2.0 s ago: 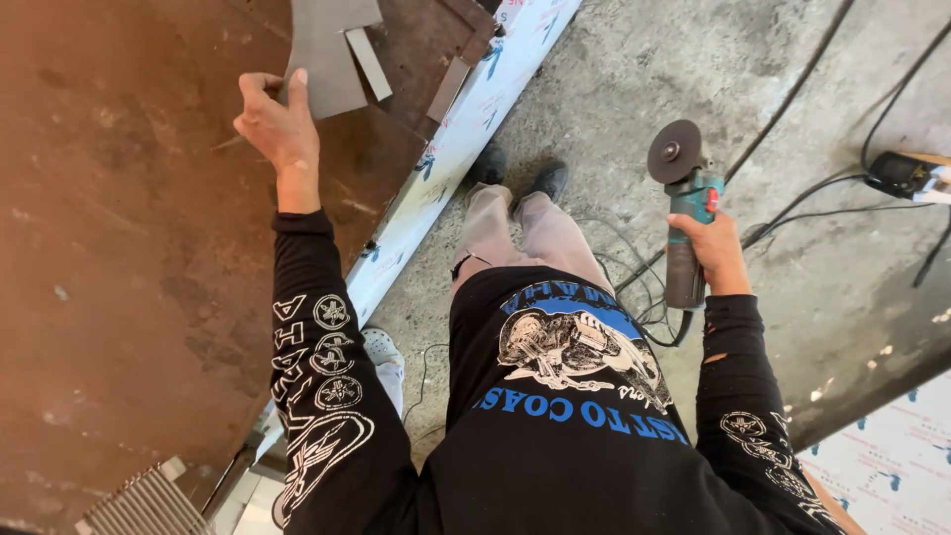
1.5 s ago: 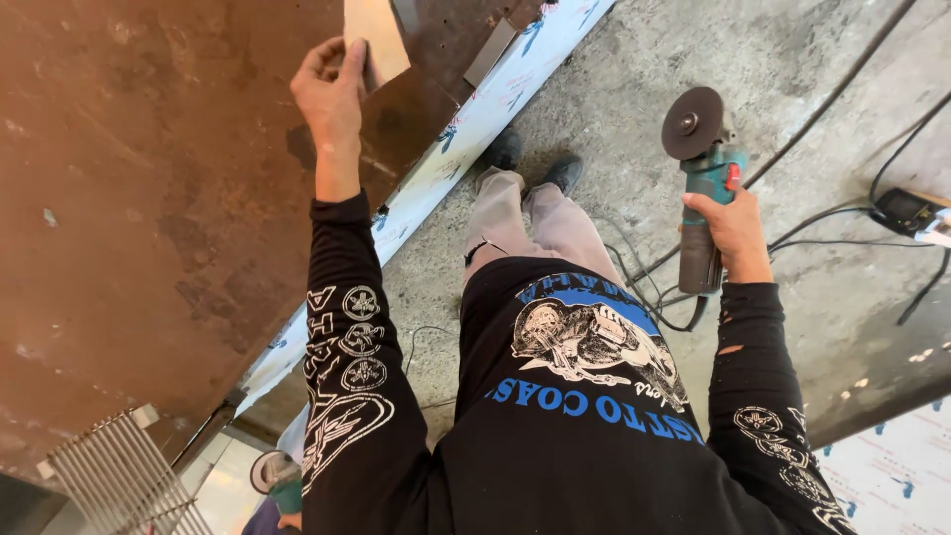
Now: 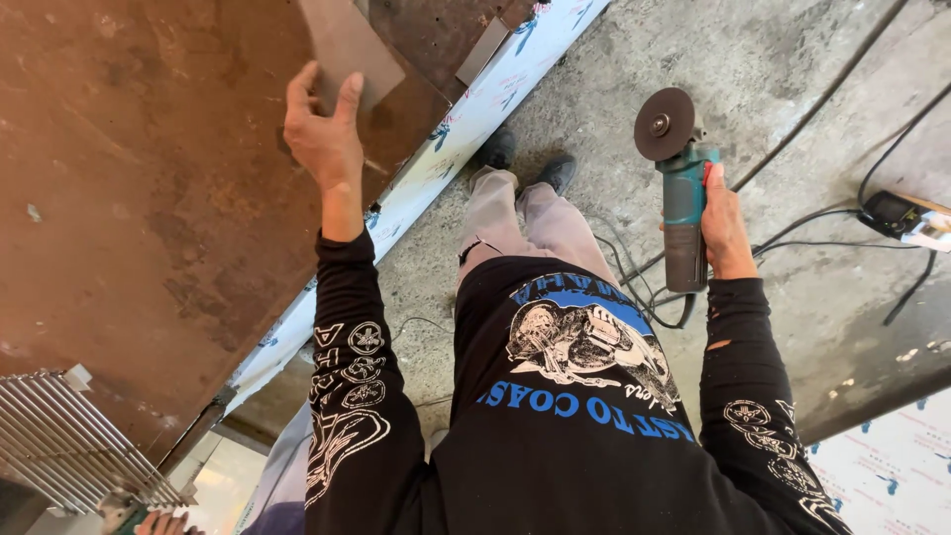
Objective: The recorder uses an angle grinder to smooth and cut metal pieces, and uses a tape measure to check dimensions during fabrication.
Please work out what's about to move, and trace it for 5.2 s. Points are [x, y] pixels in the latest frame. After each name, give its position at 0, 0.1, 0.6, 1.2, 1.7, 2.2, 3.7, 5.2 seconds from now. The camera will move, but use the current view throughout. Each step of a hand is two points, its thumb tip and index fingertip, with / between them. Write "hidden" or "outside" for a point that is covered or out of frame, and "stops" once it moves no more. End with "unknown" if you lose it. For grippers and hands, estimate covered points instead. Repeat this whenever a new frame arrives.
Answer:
teal angle grinder: [681, 184] [680, 183] [682, 183] [665, 165] [427, 83] [311, 112] outside outside
curved flat metal plate: [351, 45] [316, 41] [299, 39] [265, 86] [286, 134] stops
left hand: [359, 77]/[314, 64] [328, 68]/[269, 54] [301, 76]/[262, 65] [271, 124]/[258, 138] [495, 150]/[443, 125] [386, 153]/[332, 152] outside outside
right hand: [723, 166]/[677, 190] [725, 164]/[678, 187] [723, 163]/[680, 186] [707, 150]/[663, 169] [464, 116]/[452, 114] [612, 205]/[610, 204] outside outside

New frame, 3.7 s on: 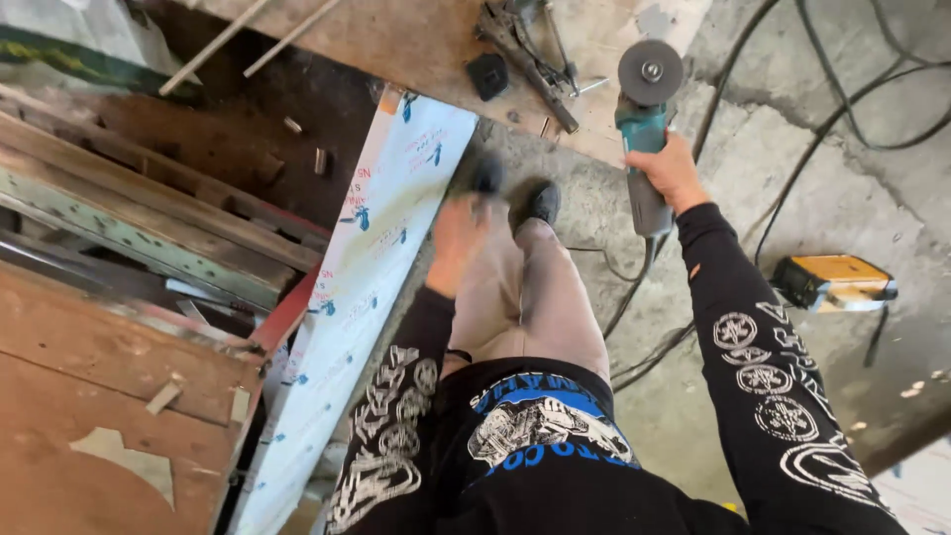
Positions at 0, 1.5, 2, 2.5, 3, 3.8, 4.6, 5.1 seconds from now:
teal angle grinder: [646, 134] [552, 68] [552, 68] [552, 68] [552, 68] [552, 68] hidden hidden
three-pronged steel rod frame: hidden [419, 83] [287, 367] [230, 398] [298, 371] stops
black tape measure with yellow blade: [487, 74] [487, 74] [487, 74] hidden hidden [464, 75] [345, 411] [362, 424]
left hand: [487, 210]/[475, 199] [386, 101]/[392, 90] [300, 345]/[304, 341] [326, 424]/[319, 422] [432, 379]/[435, 386] [393, 374]/[393, 374] [350, 401]/[366, 373] [353, 401]/[356, 390]
right hand: [625, 157]/[637, 143] [770, 56]/[796, 41] [457, 341]/[481, 335] [368, 362]/[387, 356] [470, 214]/[480, 210] [473, 88]/[476, 51] [362, 420]/[341, 382] [371, 432]/[359, 400]

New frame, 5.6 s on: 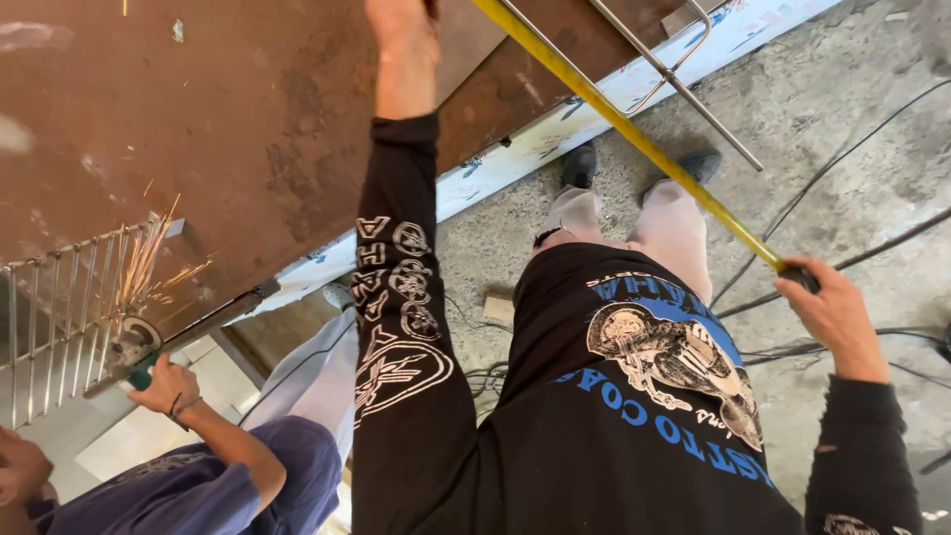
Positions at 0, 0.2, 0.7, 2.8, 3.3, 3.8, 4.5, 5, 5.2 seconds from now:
three-pronged steel rod frame: [642, 52] [642, 52] [642, 52] [642, 52] [642, 52] [642, 52] [677, 74] [661, 77] [666, 82]
black tape measure with yellow blade: [796, 276] [780, 234] [760, 188] [844, 270] [847, 268] [842, 255] [823, 209] [812, 195] [821, 196]
right hand: [778, 283]/[788, 267] [745, 236]/[759, 220] [711, 192]/[720, 179] unknown

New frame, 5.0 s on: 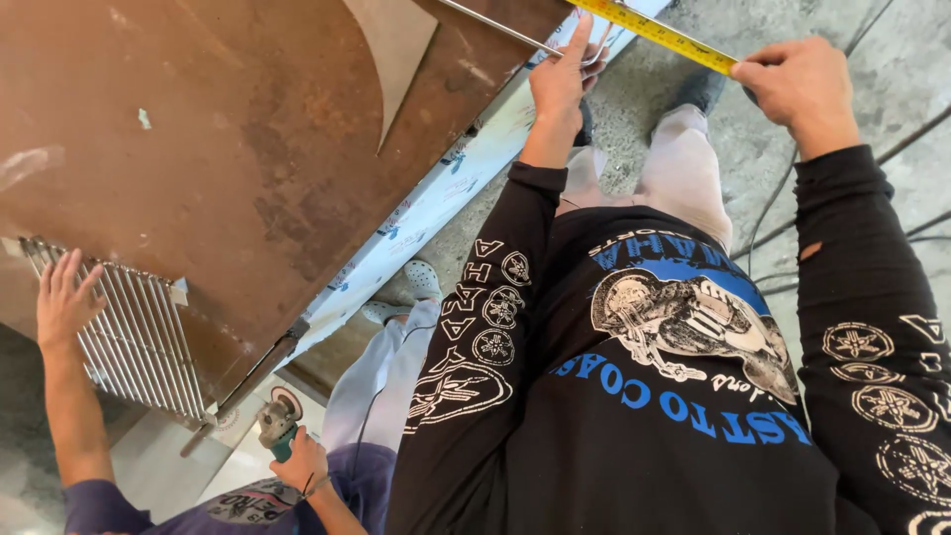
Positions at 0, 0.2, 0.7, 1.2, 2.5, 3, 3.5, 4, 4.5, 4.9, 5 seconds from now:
three-pronged steel rod frame: [547, 30] [553, 33] [553, 32] [555, 32] [564, 41] [561, 41] [559, 41] [554, 41] stops
left hand: [586, 24]/[592, 49] [596, 25]/[600, 50] [598, 25]/[601, 51] [598, 27]/[603, 54] [618, 36]/[617, 50] [615, 37]/[613, 55] [615, 36]/[611, 56] [613, 40]/[611, 57] [612, 38]/[611, 56] [614, 37]/[614, 56] [618, 39]/[622, 52]
right hand: [742, 72]/[750, 71] [745, 69]/[755, 68] [746, 66]/[756, 64] [742, 74]/[750, 74] [730, 75]/[740, 73] [729, 74]/[737, 71] [730, 71]/[738, 68] [726, 73]/[734, 74] stops

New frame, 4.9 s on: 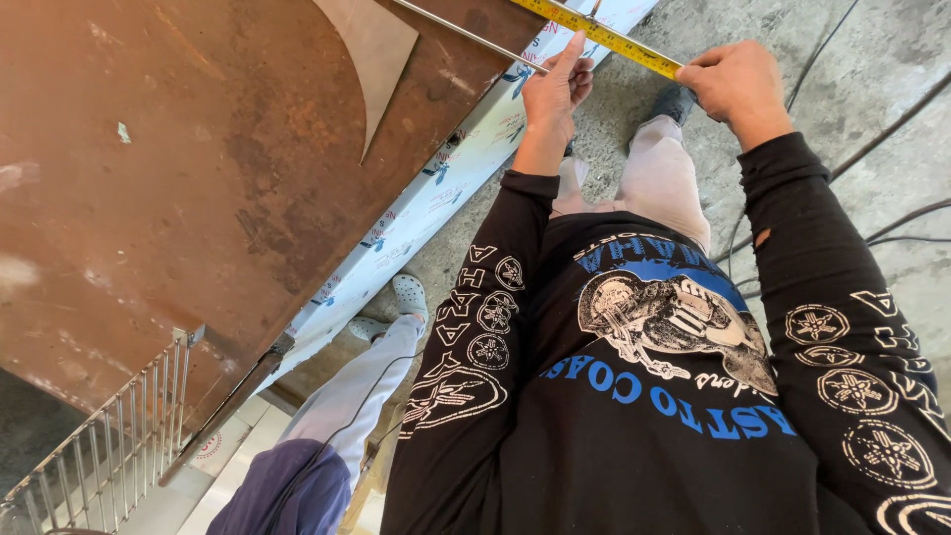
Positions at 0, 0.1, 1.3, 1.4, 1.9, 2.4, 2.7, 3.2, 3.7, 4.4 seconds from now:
three-pronged steel rod frame: [516, 40] [512, 43] [503, 32] [503, 31] [500, 35] [517, 43] [500, 39] [499, 37] [499, 32] [494, 27]
black tape measure with yellow blade: [700, 86] [695, 88] [705, 109] [706, 109] [702, 107] stops
left hand: [577, 38]/[578, 57] [581, 39]/[585, 53] [600, 49]/[605, 51] [601, 48]/[605, 50] [596, 48]/[602, 50] [591, 44]/[598, 47] stops
right hand: [682, 74]/[691, 71] [681, 75]/[690, 73] [694, 91]/[702, 87] [694, 90]/[702, 87] [692, 88]/[700, 85] [688, 82]/[697, 80] stops

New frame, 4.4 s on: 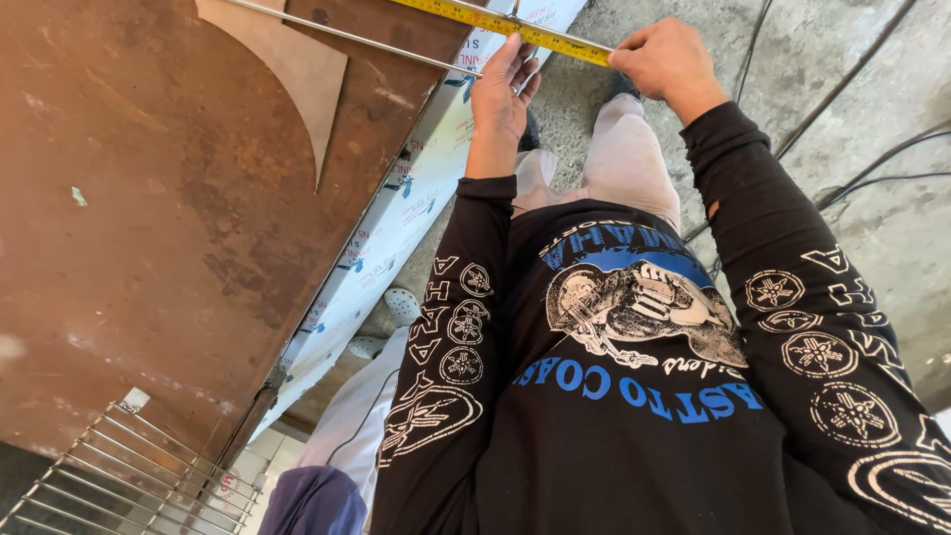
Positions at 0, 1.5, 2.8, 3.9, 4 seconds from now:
three-pronged steel rod frame: [416, 42] [414, 41] [413, 48] [434, 56] [433, 59]

